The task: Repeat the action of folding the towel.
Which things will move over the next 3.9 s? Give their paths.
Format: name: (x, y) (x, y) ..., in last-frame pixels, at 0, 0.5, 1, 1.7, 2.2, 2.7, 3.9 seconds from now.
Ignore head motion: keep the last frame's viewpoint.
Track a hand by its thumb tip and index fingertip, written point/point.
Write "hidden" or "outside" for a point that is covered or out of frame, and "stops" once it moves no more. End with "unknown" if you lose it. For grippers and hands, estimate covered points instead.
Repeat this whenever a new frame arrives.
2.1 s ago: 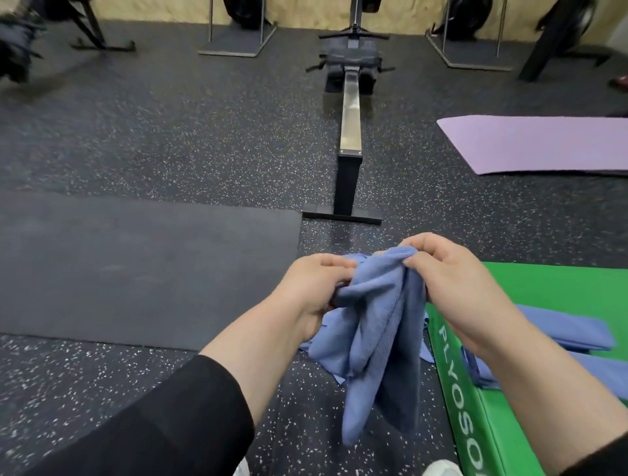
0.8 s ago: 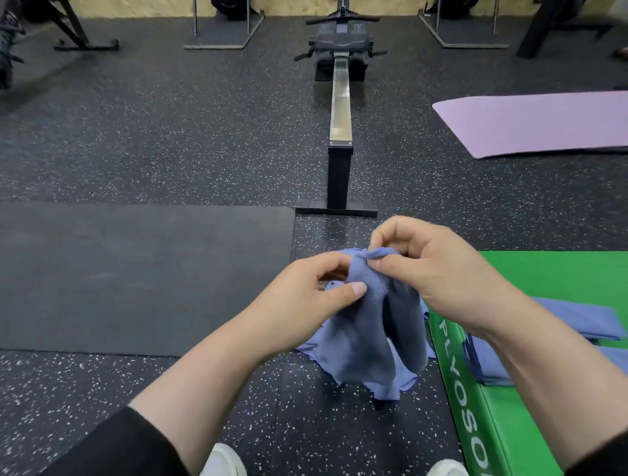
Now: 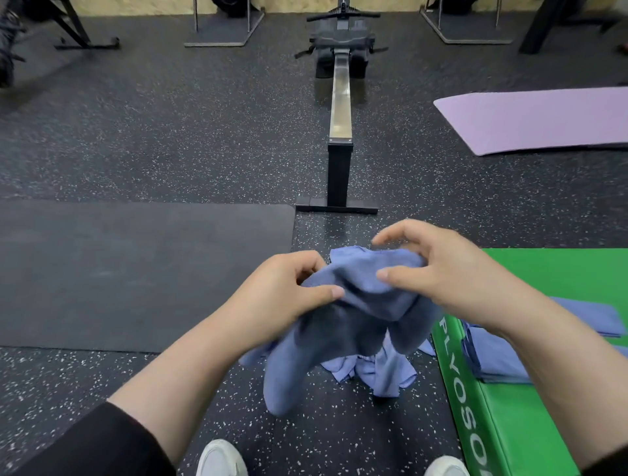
blue towel: (348, 309) (377, 316) (354, 321) (354, 326) (357, 324) (357, 314) (347, 328)
left hand: (338, 288)/(323, 293) (322, 299)/(308, 310) (342, 285)/(328, 288) (323, 273)/(304, 293) (305, 268)/(297, 284) (343, 270)/(338, 258) (312, 260)/(315, 251)
right hand: (379, 274)/(374, 250) (397, 240)/(397, 252) (360, 272)/(359, 277) (366, 258)/(371, 260) (371, 258)/(372, 266) (353, 276)/(350, 265) (351, 277)/(369, 291)

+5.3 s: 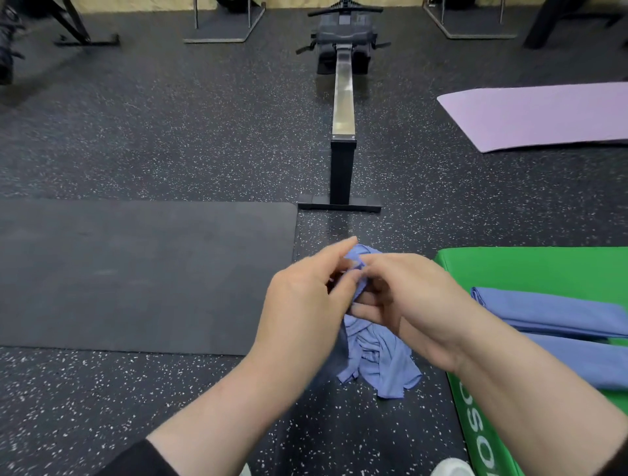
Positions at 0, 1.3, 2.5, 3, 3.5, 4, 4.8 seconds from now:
blue towel: (355, 285) (351, 316) (346, 338) (348, 334) (310, 373) (350, 414) (350, 322)
left hand: (356, 269)/(364, 239) (297, 296)/(305, 306) (210, 300)/(208, 311) (198, 251)/(204, 272) (350, 278)/(337, 296) (349, 312)/(329, 326) (233, 312)/(242, 313)
right hand: (356, 277)/(335, 282) (394, 238)/(379, 249) (495, 263)/(477, 269) (526, 256)/(513, 267) (376, 325)/(372, 253) (336, 302)/(349, 302) (434, 251)/(416, 255)

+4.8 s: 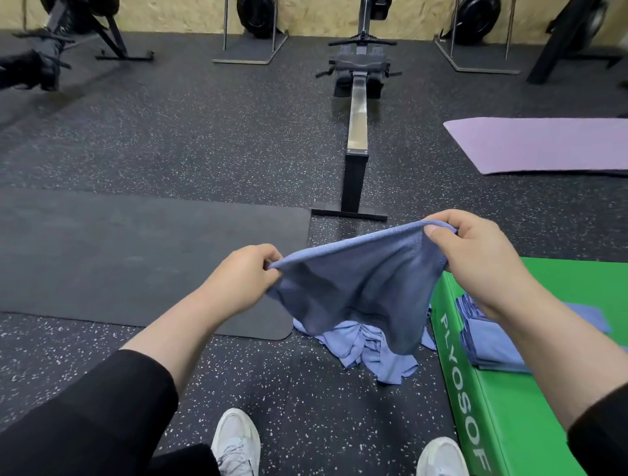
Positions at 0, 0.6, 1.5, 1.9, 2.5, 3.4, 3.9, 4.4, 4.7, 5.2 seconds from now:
blue towel: (363, 280) (354, 274) (357, 280) (358, 268) (354, 267) (349, 286) (359, 264) (367, 270) (370, 266) (370, 278)
left hand: (272, 272)/(279, 273) (257, 244)/(258, 245) (279, 246)/(277, 244) (255, 226)/(260, 224) (256, 220)/(259, 208) (333, 237)/(346, 243) (350, 230)/(357, 231) (361, 244)/(368, 259) (360, 263)/(370, 215) (335, 237)/(332, 244)
right hand: (428, 227)/(415, 229) (435, 217)/(420, 218) (438, 215)/(427, 219) (452, 218)/(437, 214) (444, 215)/(444, 225) (374, 245)/(370, 266) (366, 236)/(362, 257) (378, 244)/(366, 240) (391, 241)/(373, 241) (405, 240)/(384, 232)

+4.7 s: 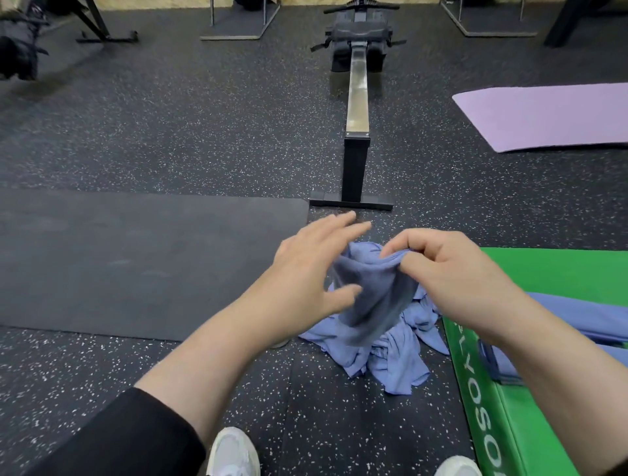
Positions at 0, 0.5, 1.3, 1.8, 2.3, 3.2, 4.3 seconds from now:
blue towel: (373, 294) (373, 307) (354, 298) (372, 306) (348, 317) (363, 312) (425, 329)
left hand: (360, 288)/(371, 226) (328, 254)/(325, 263) (336, 237)/(325, 245) (374, 276)/(356, 271) (335, 261)/(339, 259) (371, 281)/(363, 280) (319, 384)/(308, 377)
right hand: (400, 260)/(375, 262) (417, 256)/(390, 247) (397, 249)/(390, 251) (376, 262)/(366, 262) (362, 269)/(374, 290) (375, 259)/(362, 244) (552, 231)/(548, 228)

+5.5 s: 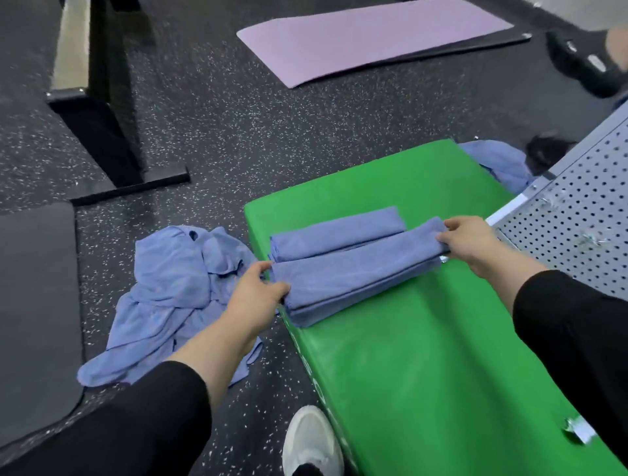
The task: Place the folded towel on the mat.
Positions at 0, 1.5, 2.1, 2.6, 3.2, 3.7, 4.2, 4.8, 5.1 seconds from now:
blue towel: (175, 270) (175, 270) (163, 261) (88, 250) (71, 363) (72, 311) (80, 367) (90, 293) (86, 353)
left hand: (285, 283)/(273, 265) (76, 365)/(79, 363) (77, 331)/(85, 329) outside outside outside outside outside outside
right hand: (437, 242)/(445, 232) (179, 326)/(177, 316) (155, 272)/(157, 262) outside outside outside outside outside outside

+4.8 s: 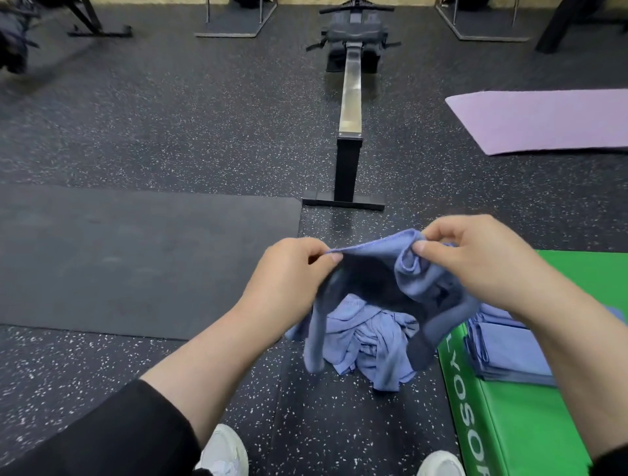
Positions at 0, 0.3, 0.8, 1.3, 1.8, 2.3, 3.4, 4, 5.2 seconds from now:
blue towel: (392, 280) (389, 317) (369, 309) (373, 318) (362, 312) (358, 315) (343, 298) (362, 307) (341, 307)
left hand: (335, 252)/(328, 273) (359, 253)/(362, 274) (329, 257)/(338, 269) (308, 258)/(321, 262) (326, 266)/(337, 264) (334, 242)/(329, 265) (346, 247)/(353, 268) (347, 281)/(361, 258) (239, 245)/(236, 264)
right hand: (414, 244)/(418, 255) (363, 279)/(356, 247) (385, 270)/(391, 263) (388, 261)/(398, 275) (364, 262)/(376, 271) (363, 263)/(366, 261) (359, 271)/(333, 255) (373, 260)/(347, 267) (441, 241)/(424, 247)

